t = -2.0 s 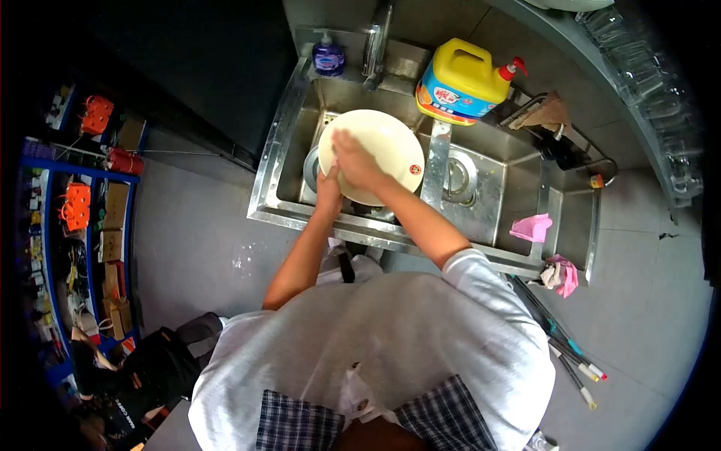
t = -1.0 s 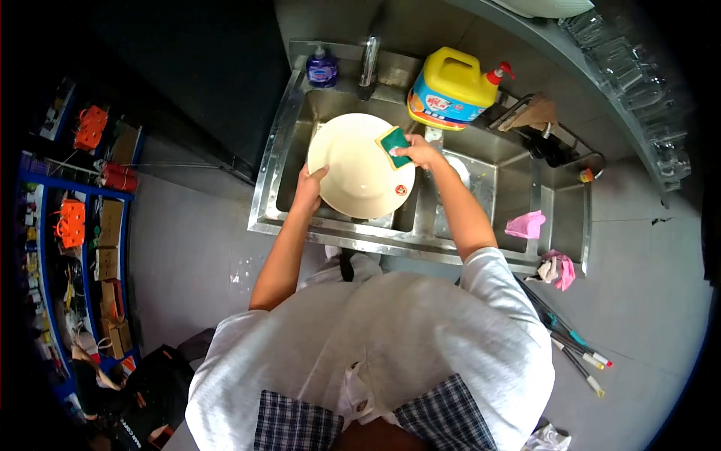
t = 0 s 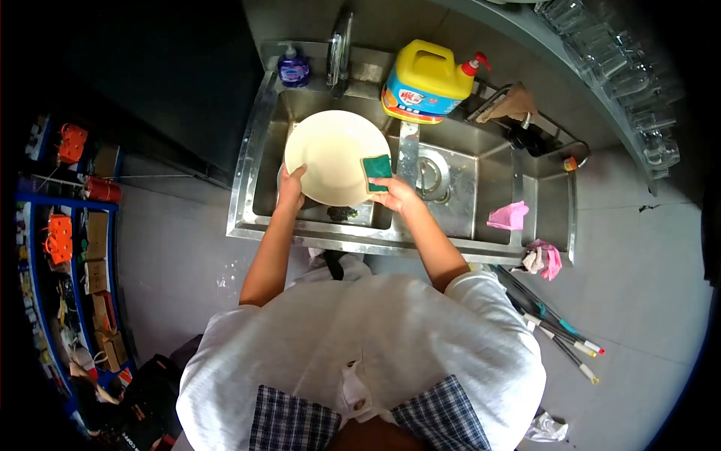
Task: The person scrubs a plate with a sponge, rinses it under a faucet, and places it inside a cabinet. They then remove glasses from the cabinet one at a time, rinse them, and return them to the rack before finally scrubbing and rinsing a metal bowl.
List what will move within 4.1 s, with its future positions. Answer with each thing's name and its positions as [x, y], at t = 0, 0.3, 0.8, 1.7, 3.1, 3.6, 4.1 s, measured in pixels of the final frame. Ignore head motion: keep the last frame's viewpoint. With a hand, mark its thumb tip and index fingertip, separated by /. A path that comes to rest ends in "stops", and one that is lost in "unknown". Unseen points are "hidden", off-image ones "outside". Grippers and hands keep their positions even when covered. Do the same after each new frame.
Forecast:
cream plate with red logo: [337, 158] [341, 156] [337, 169] [338, 176] [328, 160] [319, 169] [326, 174]
green and yellow sponge: [377, 173] [378, 157] [367, 165] [389, 131] [364, 131] [342, 166] [348, 153]
left hand: [305, 166]/[301, 155] [311, 171]/[309, 163] [317, 145]/[299, 150] [343, 157]/[359, 168] [361, 165]/[355, 133] [353, 163]/[350, 143] [361, 167]/[362, 151]
right hand: [371, 180]/[367, 171] [371, 167]/[369, 155] [364, 175]/[362, 166] [388, 128]/[404, 110] [361, 143]/[367, 125] [345, 188]/[350, 157] [352, 164]/[350, 142]

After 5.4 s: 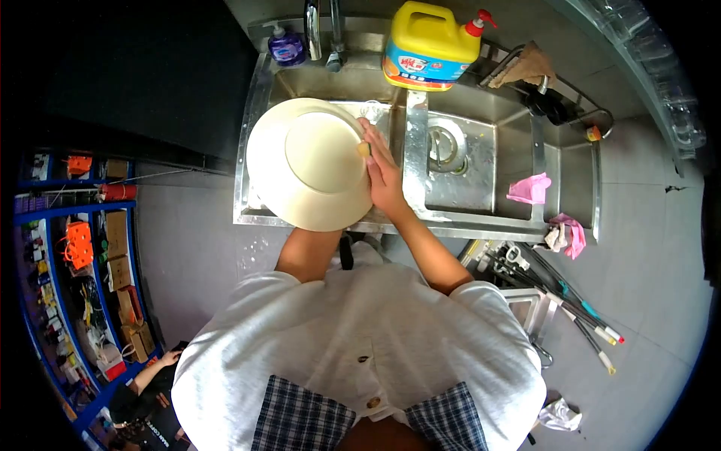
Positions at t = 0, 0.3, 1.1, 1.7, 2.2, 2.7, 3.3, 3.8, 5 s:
cream plate with red logo: [312, 163] [316, 155] [314, 157] [328, 155] [343, 166] [356, 164] [351, 163] [324, 167] [313, 141]
green and yellow sponge: [365, 150] [360, 139] [352, 135] [360, 130] [344, 126] [358, 114] [345, 164] [416, 151] [407, 153]
left hand: [339, 136]/[350, 123] [332, 142]/[345, 129] [321, 141]/[335, 129] [330, 140]/[345, 129] [353, 141]/[367, 131] [363, 140]/[378, 131] [362, 142]/[381, 134] [337, 157]/[352, 153] [287, 156]/[282, 147]
right hand: [372, 156]/[368, 131] [363, 148]/[366, 129] [356, 138]/[352, 130] [363, 139]/[361, 124] [349, 138]/[340, 114] [360, 130]/[354, 102] [353, 180]/[339, 156] [412, 157]/[421, 137] [328, 50]/[330, 39]

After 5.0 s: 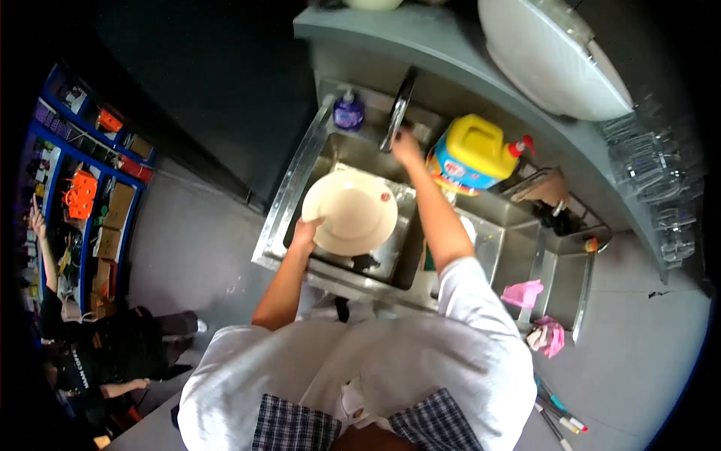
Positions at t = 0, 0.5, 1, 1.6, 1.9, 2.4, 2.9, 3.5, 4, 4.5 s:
cream plate with red logo: [350, 212] [356, 201] [362, 205] [363, 197] [362, 195] [368, 194] [354, 203] [333, 204] [339, 207] [362, 199]
left hand: [324, 218]/[321, 207] [335, 205]/[333, 198] [335, 211]/[336, 206] [337, 210]/[334, 204] [349, 201]/[338, 180] [365, 197]/[365, 178] [337, 180]/[330, 171] [306, 201]/[299, 189] [308, 200]/[301, 191] [347, 189]/[356, 195]
right hand: [390, 134]/[393, 123] [376, 179]/[377, 168] [367, 202]/[372, 182] [388, 212]/[387, 204] [380, 208]/[381, 201] [385, 209]/[383, 205] [379, 212]/[374, 210] [360, 190]/[363, 191] [374, 201]/[368, 192] [372, 187]/[372, 166]

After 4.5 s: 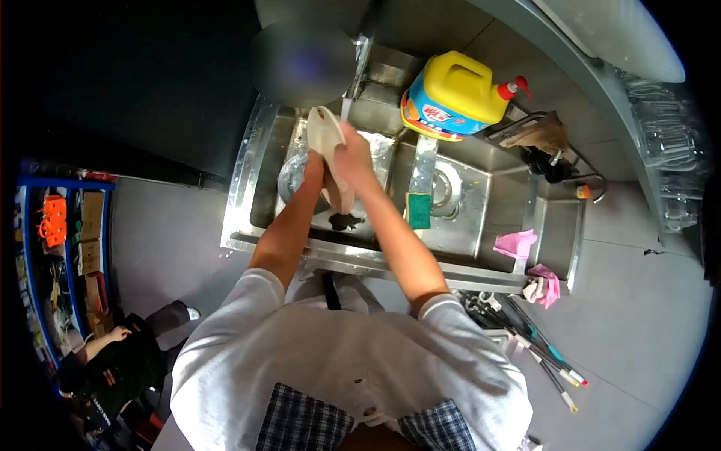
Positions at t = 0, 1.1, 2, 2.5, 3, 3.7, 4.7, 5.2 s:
cream plate with red logo: [330, 158] [335, 148] [320, 143] [348, 158] [349, 161] [331, 164] [320, 187] [335, 198]
left hand: [314, 147]/[325, 152] [331, 126]/[335, 127] [286, 148]/[267, 145] [329, 137]/[324, 124] [330, 144]/[328, 144] [313, 163]/[313, 142] [284, 181]/[280, 169] [295, 195]/[286, 181]
right hand: [338, 146]/[335, 120] [353, 173]/[356, 151] [353, 135]/[350, 127] [376, 153]/[378, 146] [361, 159]/[363, 149] [349, 92]/[356, 91] [354, 187]/[355, 179] [372, 197]/[370, 182]

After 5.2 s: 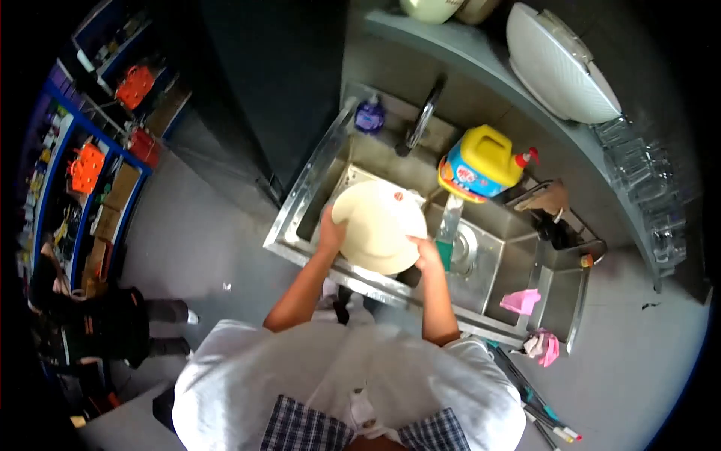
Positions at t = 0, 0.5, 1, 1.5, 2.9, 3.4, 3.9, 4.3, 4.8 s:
cream plate with red logo: [379, 227] [378, 228] [381, 228] [389, 229] [319, 227] [325, 222] [359, 210] [362, 203] [357, 202]
black cabinet door with mesh window: [203, 118] [203, 118] [203, 118] [219, 124] [68, 177] stops
clear drinking glass: hidden hidden hidden hidden [193, 11] [193, 11] [193, 11] [197, 1] [212, 1]
left hand: [347, 217]/[342, 204] [343, 218]/[340, 207] [348, 218]/[341, 204] [266, 173]/[252, 186] [146, 283]/[128, 288] [191, 245]/[192, 246] [197, 21]/[178, 17] [203, 9]/[182, 2] [208, 8]/outside
right hand: [409, 231]/[408, 220] [404, 230]/[403, 222] [406, 237]/[405, 229] [410, 242]/[407, 235] [343, 241]/[346, 233] [347, 234]/[350, 225] [377, 231]/[379, 224] [373, 228]/[379, 222] [364, 228]/[371, 222]

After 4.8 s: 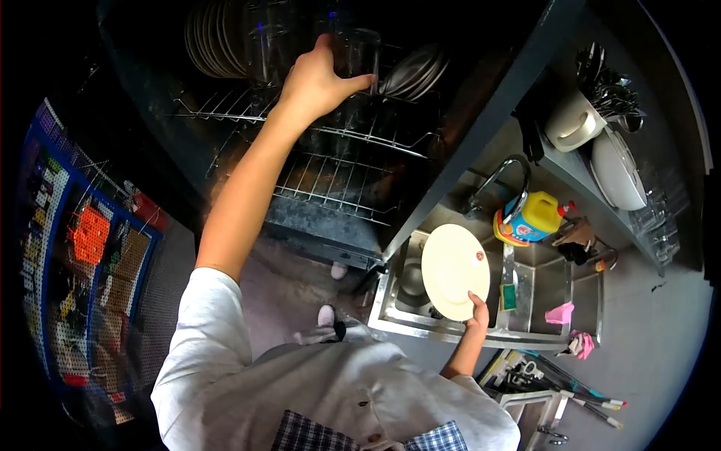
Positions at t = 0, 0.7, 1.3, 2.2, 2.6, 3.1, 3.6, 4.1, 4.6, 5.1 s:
cream plate with red logo: [455, 272] [460, 272] [458, 273] [459, 274] [462, 294] [435, 310] [307, 288] [303, 273] [299, 266] [300, 275]
clear drinking glass: [357, 63] [361, 62] [361, 62] [361, 62] [361, 62] [361, 62] [361, 62] [358, 62] [356, 62] [265, 132]
clear drinking glass: [268, 47] [267, 39] [285, 46] [305, 54] [305, 54] [305, 54] [305, 54] [305, 54] [305, 54] hidden
left hand: [371, 79]/[335, 45] [286, 68]/[245, 52] [308, 74]/[273, 55] [282, 29]/[273, 29] [372, 272]/[381, 265] [399, 319]/[401, 297] [277, 311]/[273, 292] [277, 299]/[274, 280] [275, 294]/[273, 277] [277, 301]/[275, 287]
right hand: [470, 294]/[468, 286] [473, 294]/[472, 286] [471, 295]/[471, 288] [472, 297]/[473, 289] [484, 314]/[486, 305] [474, 320]/[478, 305] [350, 252]/[354, 233] [261, 1]/outside [327, 58]/[374, 25] [252, 134]/[286, 58]

